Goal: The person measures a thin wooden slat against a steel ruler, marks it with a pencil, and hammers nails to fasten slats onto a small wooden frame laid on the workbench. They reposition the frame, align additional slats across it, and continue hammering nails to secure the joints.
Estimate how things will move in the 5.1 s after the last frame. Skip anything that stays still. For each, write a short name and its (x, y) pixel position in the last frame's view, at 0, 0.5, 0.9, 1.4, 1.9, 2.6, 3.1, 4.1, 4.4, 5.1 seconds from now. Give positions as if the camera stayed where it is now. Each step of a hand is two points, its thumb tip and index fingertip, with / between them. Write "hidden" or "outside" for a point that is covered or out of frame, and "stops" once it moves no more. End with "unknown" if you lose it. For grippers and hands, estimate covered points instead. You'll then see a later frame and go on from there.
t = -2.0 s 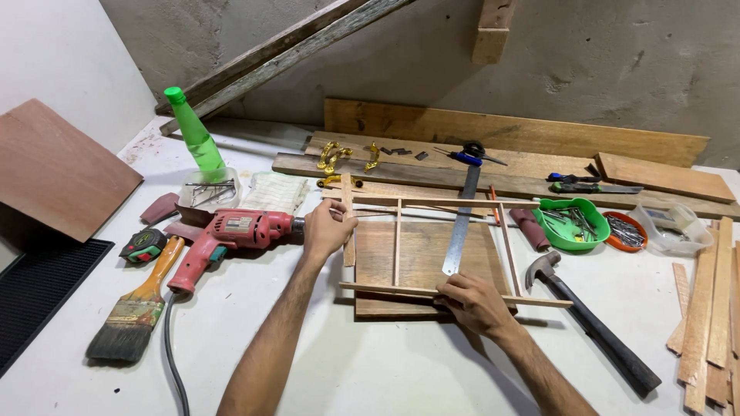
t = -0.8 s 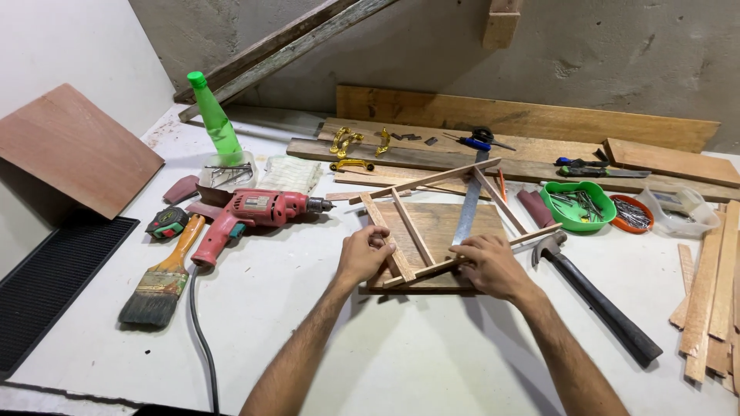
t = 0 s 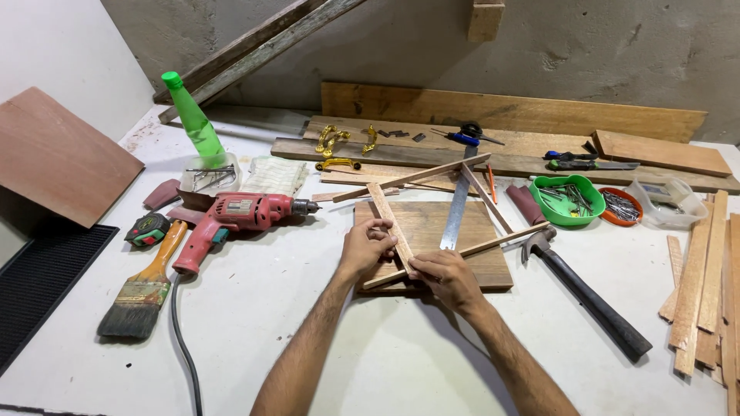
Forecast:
small wooden slat frame: (439, 218) (442, 215) (437, 215) (437, 217) (433, 213) (439, 217) (434, 218) (415, 248) (418, 257) (414, 257)
short wooden slat: (392, 229) (394, 220) (388, 221) (387, 221) (387, 223) (387, 223) (425, 209) (450, 171) (432, 165) (422, 163)
left hand: (396, 238)/(392, 226) (398, 238)/(394, 222) (399, 241)/(390, 222) (398, 246)/(391, 225) (394, 241)/(389, 221) (401, 246)/(396, 227) (401, 277)/(408, 262) (363, 249)/(357, 236) (377, 225)/(359, 220) (398, 182)/(405, 177)
right hand: (412, 276)/(411, 263) (412, 276)/(413, 262) (414, 274)/(411, 262) (405, 278)/(410, 269) (402, 278)/(406, 264) (408, 271)/(413, 264) (474, 234)/(477, 227) (494, 181)/(494, 179) (474, 175)/(475, 171) (481, 174)/(457, 168)

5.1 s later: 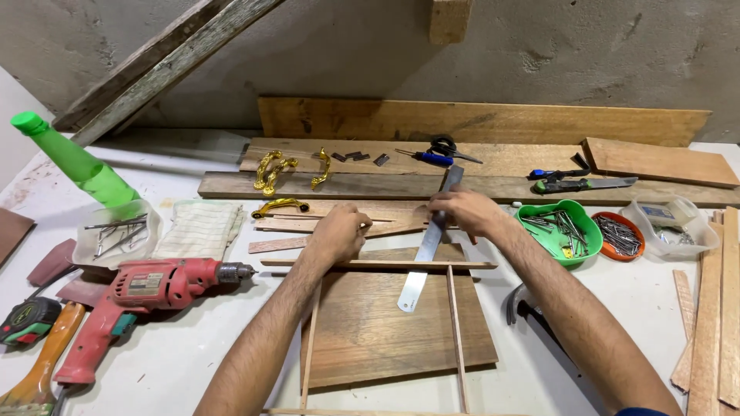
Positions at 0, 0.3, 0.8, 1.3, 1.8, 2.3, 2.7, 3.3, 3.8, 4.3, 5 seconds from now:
long light wooden slat: (376, 226) (376, 226) (369, 225) (364, 225) (349, 241) (367, 264) (371, 262) (377, 261) stops
steel ruler: (431, 238) (453, 189) (450, 184) (440, 186) stops
left hand: (358, 233)/(367, 224) (362, 241)/(366, 224) (374, 222)/(372, 218) (386, 218)/(389, 201) (396, 249)/(396, 235) (390, 272)/(390, 259) (393, 270)/(394, 257) (398, 269)/(400, 259) (400, 270)/(401, 260) (393, 269)/(396, 261) (387, 264)/(394, 258)
right hand: (457, 214)/(429, 207) (465, 184)/(448, 177) (459, 193)/(459, 175) (435, 207)/(429, 204) (462, 255)/(457, 236) (483, 262)/(484, 251) (494, 257)/(489, 256) (495, 266)/(492, 262) (498, 270)/(495, 270) stops

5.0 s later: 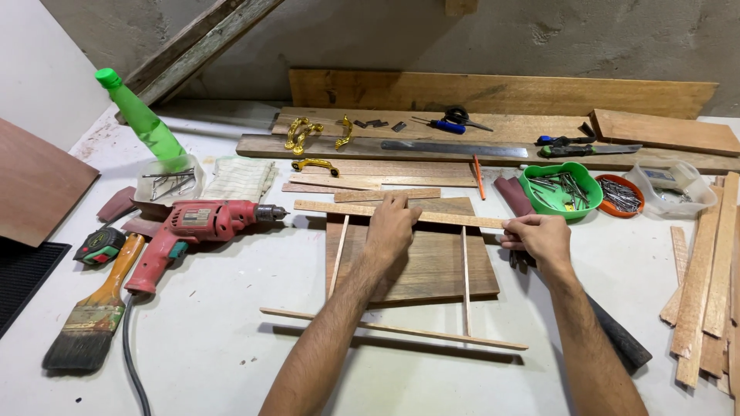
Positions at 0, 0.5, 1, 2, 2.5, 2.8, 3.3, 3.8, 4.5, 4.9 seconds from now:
left hand: (408, 217)/(414, 212) (413, 217)/(418, 216) (417, 214)/(417, 223) (455, 218)/(454, 217) (457, 226)/(457, 226) (457, 226)/(456, 229) (450, 220)/(450, 226) (460, 226)/(460, 224) (561, 212)/(561, 208) (609, 207)/(607, 203)
right hand: (507, 223)/(506, 224) (512, 220)/(510, 222) (515, 218)/(513, 221) (514, 227)/(513, 229) (516, 227)/(514, 229) (514, 226)/(514, 229) (485, 229)/(483, 217) (477, 232)/(472, 221) (604, 215)/(602, 211) (626, 209)/(621, 205)

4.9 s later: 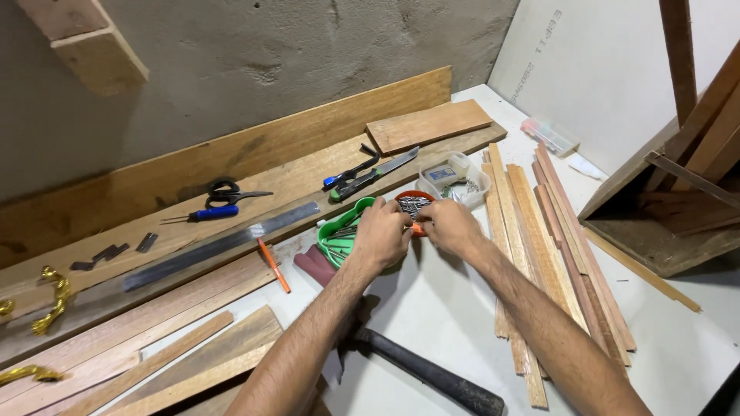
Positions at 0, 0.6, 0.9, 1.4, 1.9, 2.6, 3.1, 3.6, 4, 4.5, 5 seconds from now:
black-handled claw hammer: (416, 365) (416, 365) (416, 365) (416, 365) (416, 365) (421, 367) (403, 362) (337, 330) (352, 320) stops
small metal nail: hidden hidden hidden (411, 215) (398, 253) (288, 331) stops
left hand: (410, 233)/(406, 228) (403, 229)/(403, 221) (405, 231)/(404, 223) (408, 229)/(408, 219) (394, 259)/(396, 248) (289, 335)/(288, 327) (283, 337)/(281, 330) (280, 336)/(280, 327) (285, 332)/(282, 324) (274, 330)/(275, 322) (277, 332)/(280, 324)
right hand: (425, 223)/(420, 219) (423, 228)/(428, 226) (421, 228)/(426, 226) (421, 219)/(425, 214) (401, 250)/(404, 234) (394, 360)/(406, 322) (358, 345)/(379, 336) (311, 340)/(317, 318) (327, 333)/(336, 310) (333, 329)/(334, 314) (330, 335)/(336, 311)

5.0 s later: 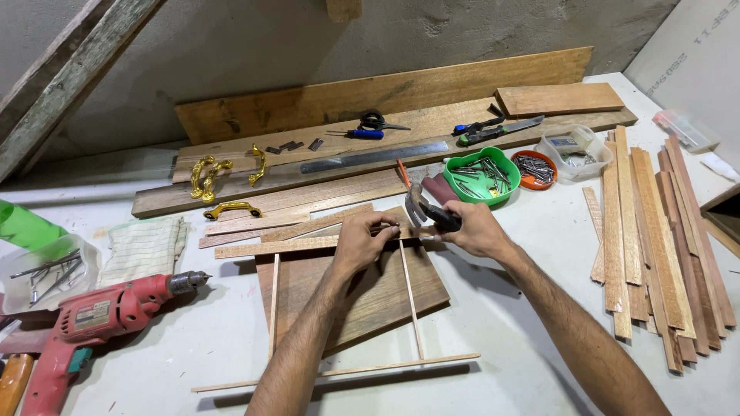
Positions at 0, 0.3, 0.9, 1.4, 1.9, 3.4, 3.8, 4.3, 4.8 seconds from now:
black-handled claw hammer: (462, 228) (463, 227) (465, 230) (462, 231) (466, 231) (433, 235) (433, 233) (433, 231) (450, 232)
right hand: (436, 240)/(444, 224) (434, 241)/(445, 225) (434, 240)/(443, 226) (437, 243)/(444, 229) (443, 240)/(446, 223) (400, 226)/(411, 217) (400, 227)/(409, 219) (399, 229)/(409, 217) (411, 209)/(418, 210)

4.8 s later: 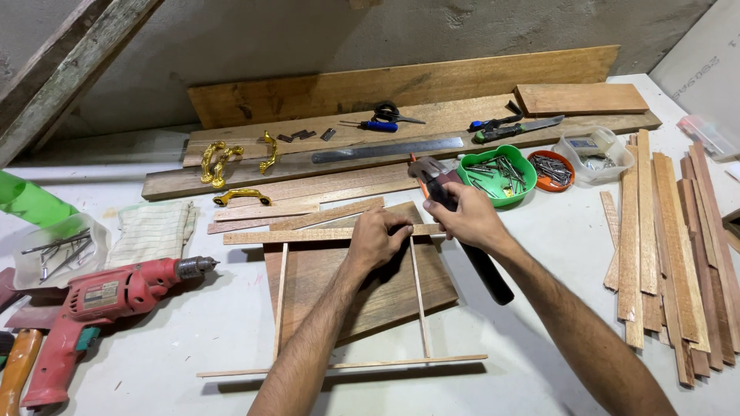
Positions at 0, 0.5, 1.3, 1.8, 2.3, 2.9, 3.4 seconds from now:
black-handled claw hammer: (465, 231) (483, 245) (484, 252) (484, 252) (491, 242) (486, 255) (482, 256)
right hand: (425, 205)/(433, 206) (442, 228)/(452, 227) (442, 236)/(453, 235) (441, 239)/(456, 240) (452, 233)/(450, 216) (446, 242)/(447, 227) (446, 246)/(447, 223)

